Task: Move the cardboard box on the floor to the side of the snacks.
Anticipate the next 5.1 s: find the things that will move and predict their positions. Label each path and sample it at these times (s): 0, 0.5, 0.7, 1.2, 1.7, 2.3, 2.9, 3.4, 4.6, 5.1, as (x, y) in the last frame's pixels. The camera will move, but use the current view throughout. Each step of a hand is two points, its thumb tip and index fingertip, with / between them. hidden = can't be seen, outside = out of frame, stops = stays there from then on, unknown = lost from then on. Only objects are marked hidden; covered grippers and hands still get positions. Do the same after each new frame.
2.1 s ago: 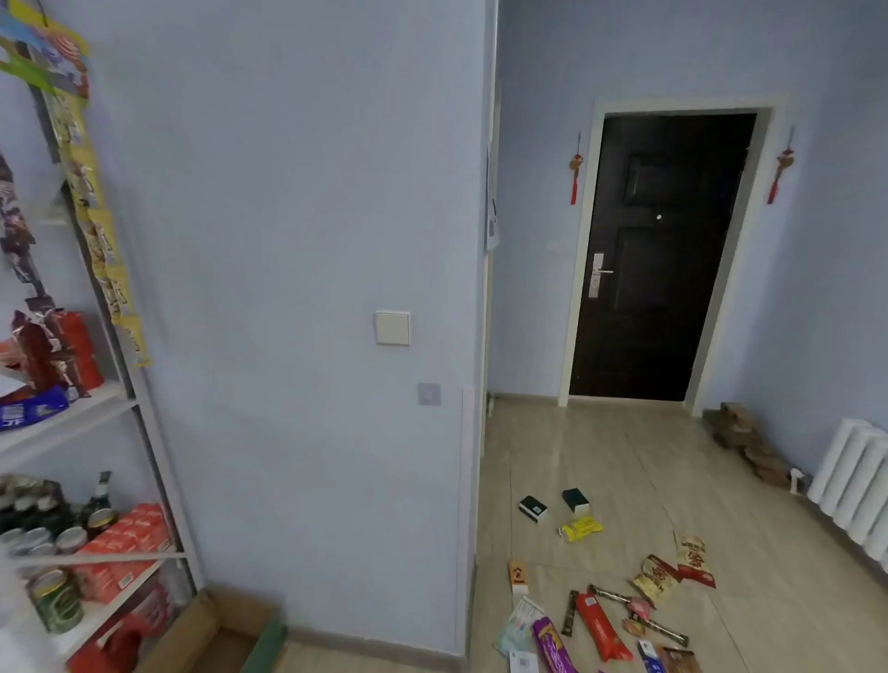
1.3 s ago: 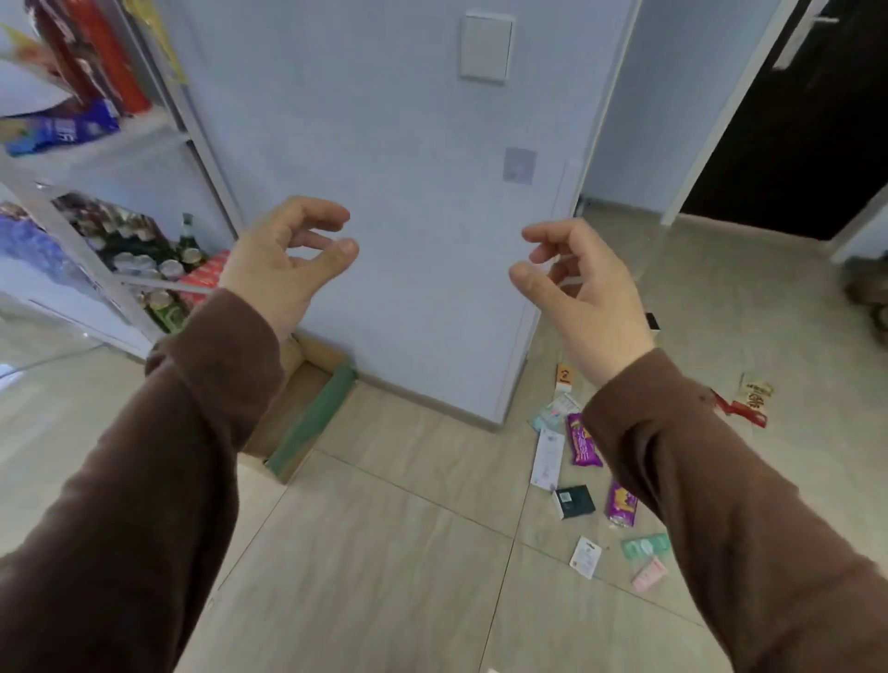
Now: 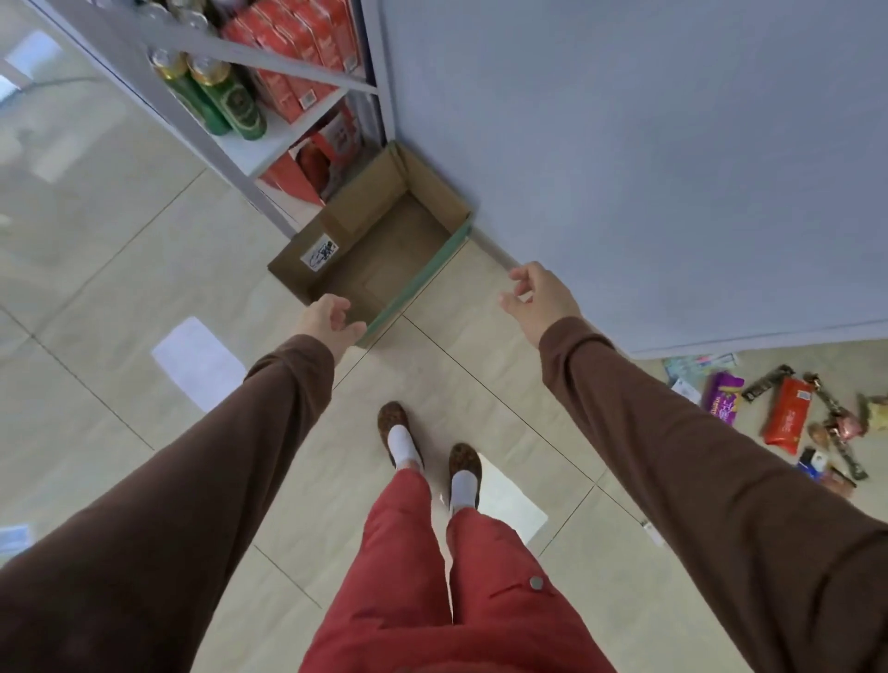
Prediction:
open cardboard box: (375, 243) (375, 243) (375, 243) (370, 245) (387, 277) (471, 362) (640, 539) (718, 540) (583, 612) (554, 579)
left hand: (363, 322)/(347, 308) (326, 254)/(307, 253) (315, 258)/(291, 263) (312, 284)/(294, 297) (295, 306)/(283, 295) (360, 326)/(357, 303) (569, 483)/(578, 459) (674, 506)/(678, 480) outside outside
right hand: (500, 294)/(512, 280) (455, 186)/(459, 179) (440, 171)/(445, 163) (430, 188)/(440, 180) (476, 228)/(480, 229) (607, 410)/(606, 402) outside outside (764, 587)/(753, 568) (690, 554)/(686, 536)

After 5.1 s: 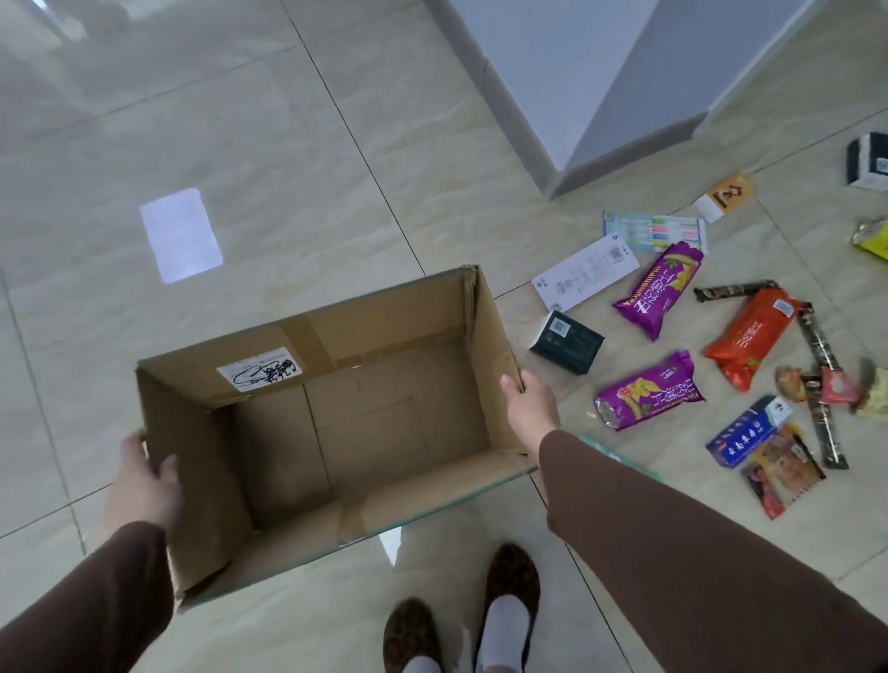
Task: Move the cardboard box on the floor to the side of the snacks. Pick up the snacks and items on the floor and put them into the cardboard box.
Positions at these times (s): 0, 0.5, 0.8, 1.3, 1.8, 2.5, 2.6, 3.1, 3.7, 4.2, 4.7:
open cardboard box: (337, 430) (365, 419) (354, 387) (355, 352) stops
clear snack packet with red label: (783, 472) (783, 472) (783, 472) (783, 472) (783, 472) (783, 472) (783, 472) (783, 472) (770, 469) (831, 485) outside
left hand: (172, 464)/(153, 440) (203, 469)/(184, 446) (206, 435)/(186, 414) (321, 433)/(296, 374) (674, 541)/(666, 453) outside outside (801, 442)/(783, 404) (762, 441)/(745, 414) (790, 451)/(760, 437) (873, 466)/(816, 438)
right hand: (507, 374)/(520, 368) (514, 369)/(515, 362) (510, 343)/(512, 333) (530, 379)/(544, 342) (816, 595)/(845, 533) outside outside (835, 475)/(853, 492) (789, 475)/(800, 490) (859, 476)/(858, 484) outside

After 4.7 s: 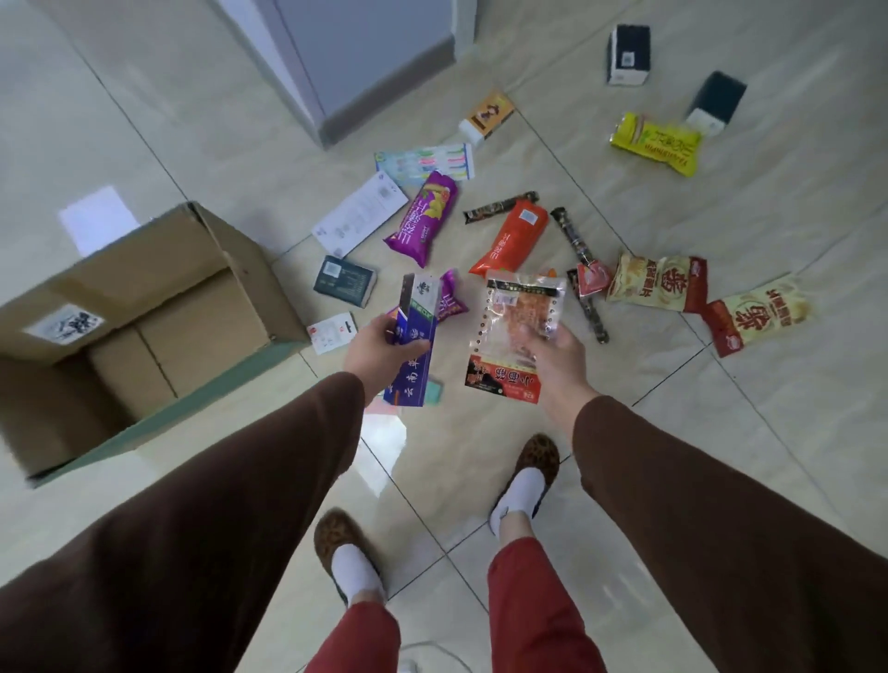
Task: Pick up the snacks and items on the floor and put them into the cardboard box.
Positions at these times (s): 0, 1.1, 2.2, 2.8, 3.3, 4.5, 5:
blue toothpaste box: (412, 340) (42, 394) (139, 370) stops
clear snack packet with red label: (515, 337) (186, 347) (193, 350) stops
cream and red chip bag: (756, 314) (756, 314) (756, 314) (756, 314) (756, 314) (743, 318) (734, 319)
left hand: (429, 341)/(406, 327) outside (74, 392)/(72, 359) (372, 431)/(363, 382) (606, 380)/(584, 335) (685, 274)/(679, 242) (670, 283)/(661, 273)
right hand: (518, 328)/(521, 326) (95, 339)/(112, 336) (128, 379)/(183, 355) (430, 450)/(472, 440) (687, 410)/(708, 411) (780, 299)/(794, 332) (760, 308)/(760, 313)

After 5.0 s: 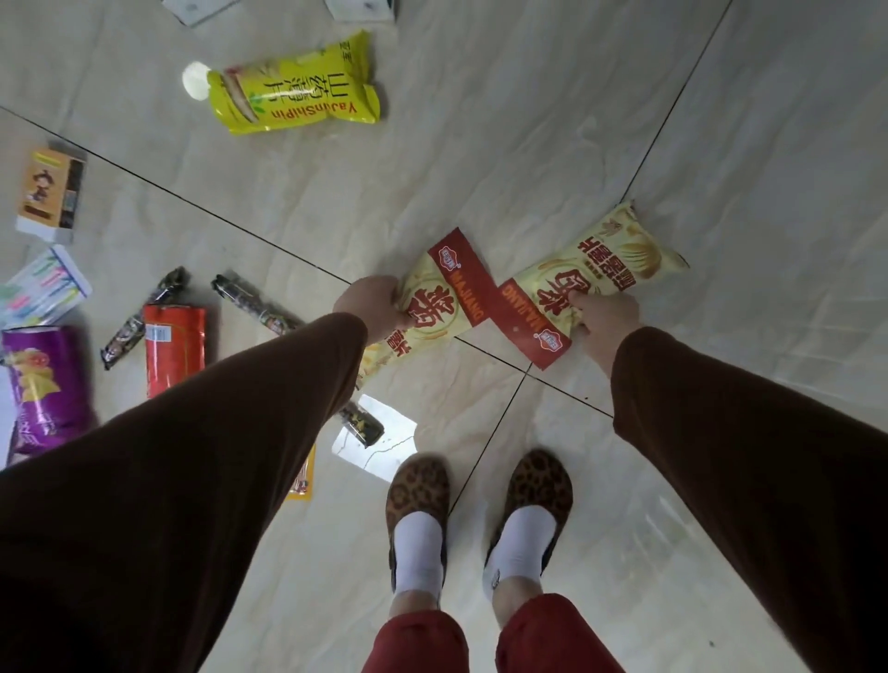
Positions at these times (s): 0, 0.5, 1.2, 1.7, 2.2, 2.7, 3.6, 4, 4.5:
cream and red chip bag: (427, 303) (297, 327) outside outside outside outside stops
cream and red chip bag: (583, 284) (487, 305) outside outside outside outside stops
left hand: (417, 323)/(405, 307) (212, 405)/(201, 380) outside outside outside outside outside outside (173, 554)/(163, 478)
right hand: (570, 298)/(579, 299) (441, 376)/(443, 349) outside outside outside outside outside outside (378, 523)/(393, 443)

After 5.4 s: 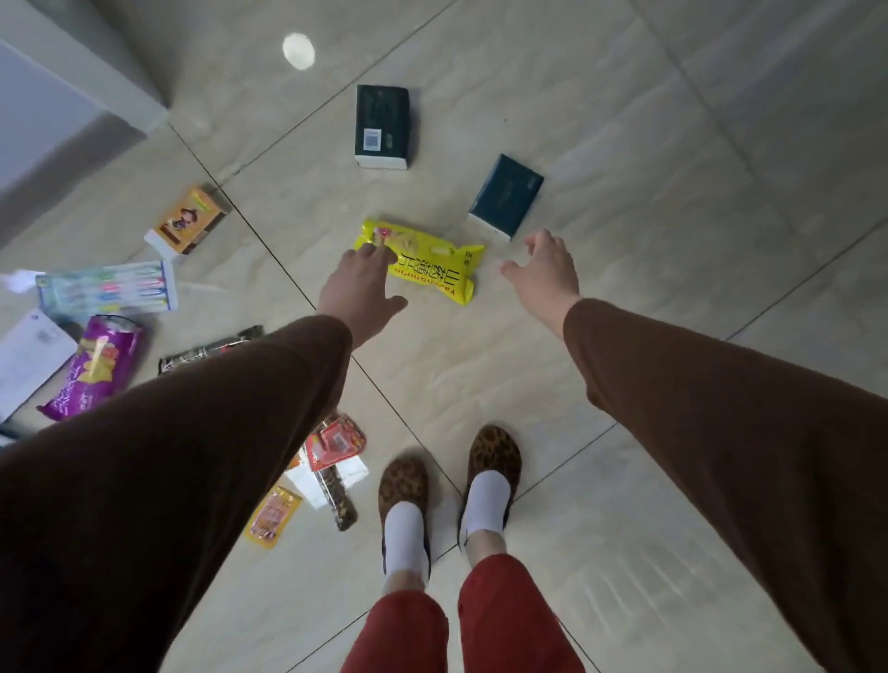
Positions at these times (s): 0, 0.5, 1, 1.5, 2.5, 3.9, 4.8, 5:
yellow snack bag: (420, 260) (433, 267) (410, 289) (295, 376) outside outside outside outside
dark green tissue pack: (505, 196) (511, 196) (524, 229) (429, 344) outside outside stops
left hand: (402, 302)/(391, 262) (411, 262)/(413, 223) (397, 314)/(376, 287) (282, 456)/(236, 443) outside outside outside outside
right hand: (499, 262)/(524, 247) (491, 196)/(530, 214) (498, 237)/(525, 243) (383, 405)/(424, 384) outside outside outside outside

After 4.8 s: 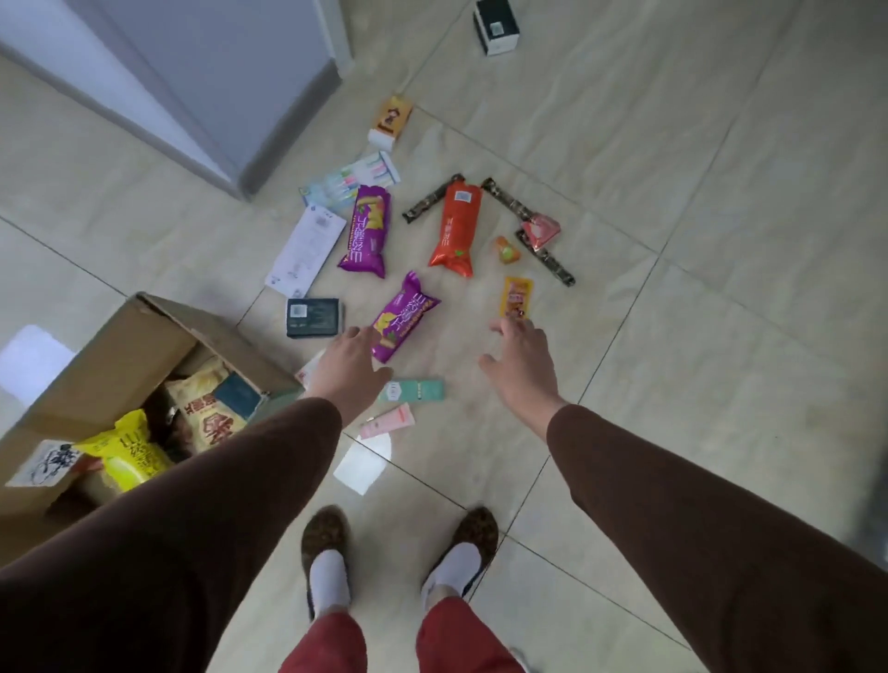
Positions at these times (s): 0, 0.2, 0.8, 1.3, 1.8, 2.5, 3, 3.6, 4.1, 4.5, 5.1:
orange-red snack bag: (457, 228) (457, 228) (457, 228) (457, 228) (463, 230) (388, 278) (260, 421) (139, 469) (183, 423) (181, 410) (181, 410)
dark stick sachet: (508, 200) (508, 200) (508, 200) (508, 200) (515, 170) (444, 179) (279, 321) (102, 404) (136, 379) hidden hidden
left hand: (389, 367)/(378, 336) (454, 328)/(440, 298) (502, 236)/(486, 221) (470, 214)/(448, 202) (486, 208)/(460, 211) (409, 228)/(372, 246) (223, 400)/(208, 409) (21, 471)/(39, 475) (88, 427)/(77, 444) (150, 429)/(142, 407) (401, 386)/(405, 352)
right hand: (488, 357)/(492, 330) (553, 322)/(559, 299) (587, 207)/(592, 201) (533, 195)/(536, 188) (524, 185)/(526, 179) (448, 204)/(462, 189) (282, 350)/(300, 329) (102, 429)/(129, 407) (139, 397)/(171, 369) (217, 406)/(225, 384) (478, 388)/(494, 359)

